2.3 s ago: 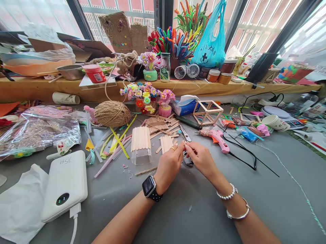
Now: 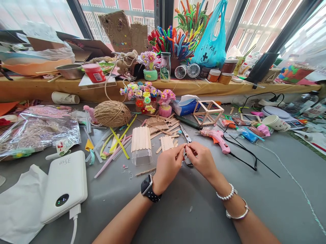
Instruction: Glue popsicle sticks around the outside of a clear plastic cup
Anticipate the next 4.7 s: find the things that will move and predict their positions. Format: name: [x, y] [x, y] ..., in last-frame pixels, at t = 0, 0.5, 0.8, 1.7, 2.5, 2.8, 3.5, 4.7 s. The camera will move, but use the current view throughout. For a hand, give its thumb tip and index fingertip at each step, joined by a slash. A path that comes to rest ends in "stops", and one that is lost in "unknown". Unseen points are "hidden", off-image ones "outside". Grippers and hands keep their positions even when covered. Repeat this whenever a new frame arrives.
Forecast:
left hand: [183, 149]/[188, 147] [182, 152]/[184, 145] [178, 154]/[183, 145] [179, 150]/[184, 141] [187, 154]/[189, 147] [189, 154]/[194, 149] [190, 151]/[192, 149] [186, 151]/[188, 153]
right hand: [187, 147]/[183, 151] [186, 147]/[183, 151] [185, 147]/[182, 154] [186, 146]/[181, 146] [192, 143]/[191, 153] [194, 143]/[196, 154] [194, 143]/[194, 155] [187, 144]/[187, 153]

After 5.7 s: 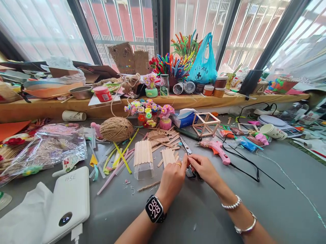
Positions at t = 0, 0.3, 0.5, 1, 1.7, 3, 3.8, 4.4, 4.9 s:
left hand: [179, 167]/[186, 156] [182, 165]/[185, 155] [183, 165]/[185, 160] [186, 164]/[190, 163] [187, 164]/[188, 169] [188, 159]/[188, 168] [187, 162]/[188, 169] [186, 166]/[189, 168] [187, 165]/[191, 170]

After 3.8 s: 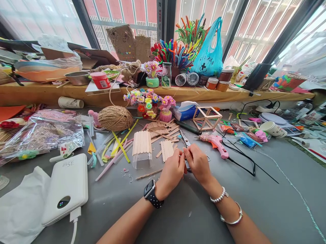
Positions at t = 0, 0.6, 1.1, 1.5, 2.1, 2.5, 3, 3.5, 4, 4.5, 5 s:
wooden popsicle stick: hidden hidden hidden hidden [192, 154] [189, 153] [185, 151] [187, 153] [176, 141] [174, 139] [170, 143]
left hand: [185, 154]/[186, 161] [184, 157]/[187, 159] [185, 157]/[188, 161] [181, 159]/[185, 151] [191, 158]/[190, 170] [189, 158]/[190, 166] [187, 158]/[186, 167] [188, 156]/[188, 166] [178, 145]/[182, 151] [176, 143]/[180, 147] [176, 144]/[177, 146]
right hand: [185, 149]/[185, 156] [187, 148]/[186, 157] [187, 149]/[188, 157] [187, 148]/[186, 158] [197, 145]/[196, 156] [193, 146]/[194, 158] [189, 152]/[191, 159] [191, 152]/[194, 160] [198, 144]/[194, 150] [186, 149]/[187, 151] [194, 145]/[188, 140]

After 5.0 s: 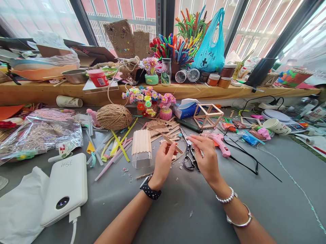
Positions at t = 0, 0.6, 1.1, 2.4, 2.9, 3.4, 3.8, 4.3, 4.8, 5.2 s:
right hand: [194, 144]/[188, 138] [185, 150]/[182, 149] [184, 152]/[179, 147] [182, 154]/[179, 152] [186, 151]/[181, 151] [183, 153]/[179, 150] [184, 153]/[178, 150] [183, 153]/[179, 150] stops

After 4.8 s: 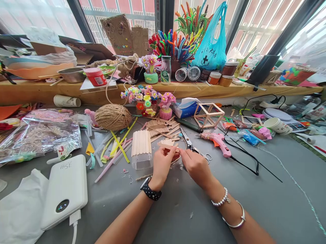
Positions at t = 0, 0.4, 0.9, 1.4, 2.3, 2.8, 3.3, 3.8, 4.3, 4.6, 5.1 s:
wooden popsicle stick: [171, 147] [170, 146] [171, 146] [170, 147] [171, 147] [172, 148] [172, 147] [172, 147] [179, 148] [184, 145] [193, 144]
left hand: [177, 146]/[176, 148] [178, 146]/[176, 147] [178, 146]/[175, 147] [178, 146]/[176, 148] [179, 146]/[177, 148] [180, 147]/[179, 150] [179, 147]/[177, 148] [178, 145]/[177, 146] [184, 147]/[183, 153] [193, 158]/[192, 155] [191, 157]/[188, 158]
right hand: [182, 154]/[180, 151] [183, 152]/[180, 152] [183, 153]/[179, 151] [183, 153]/[180, 152] [184, 153]/[180, 152] [185, 152]/[182, 155] [185, 152]/[181, 152] [198, 144]/[196, 147] [192, 146]/[189, 144] [186, 150]/[183, 150] [190, 146]/[191, 151]

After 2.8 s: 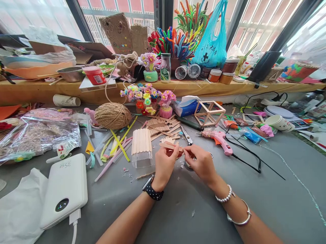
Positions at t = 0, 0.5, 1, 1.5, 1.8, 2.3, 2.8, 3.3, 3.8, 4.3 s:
clear plastic cup with popsicle sticks glued on: [142, 146] [142, 146] [142, 146] [142, 146] [142, 146] [142, 146] [142, 146] [142, 146] [144, 147] [161, 140]
wooden popsicle stick: [172, 147] [172, 145] [172, 145] [179, 146] [184, 143] [194, 142] [198, 141] [190, 140] [185, 139] [180, 142]
left hand: [180, 146]/[179, 149] [179, 145]/[177, 146] [178, 143]/[176, 145] [184, 145]/[183, 151] [194, 156]/[192, 154] [191, 155]/[188, 157] [183, 147]/[183, 152] [149, 136]/[142, 127] [151, 141]/[136, 131] [166, 138]/[163, 129]
right hand: [185, 151]/[182, 153] [185, 150]/[181, 151] [199, 142]/[196, 146] [192, 144]/[189, 142] [186, 148]/[183, 148] [190, 144]/[191, 150] [196, 140]/[194, 145] [198, 139]/[191, 137] [189, 144]/[186, 147] [182, 151]/[178, 150]

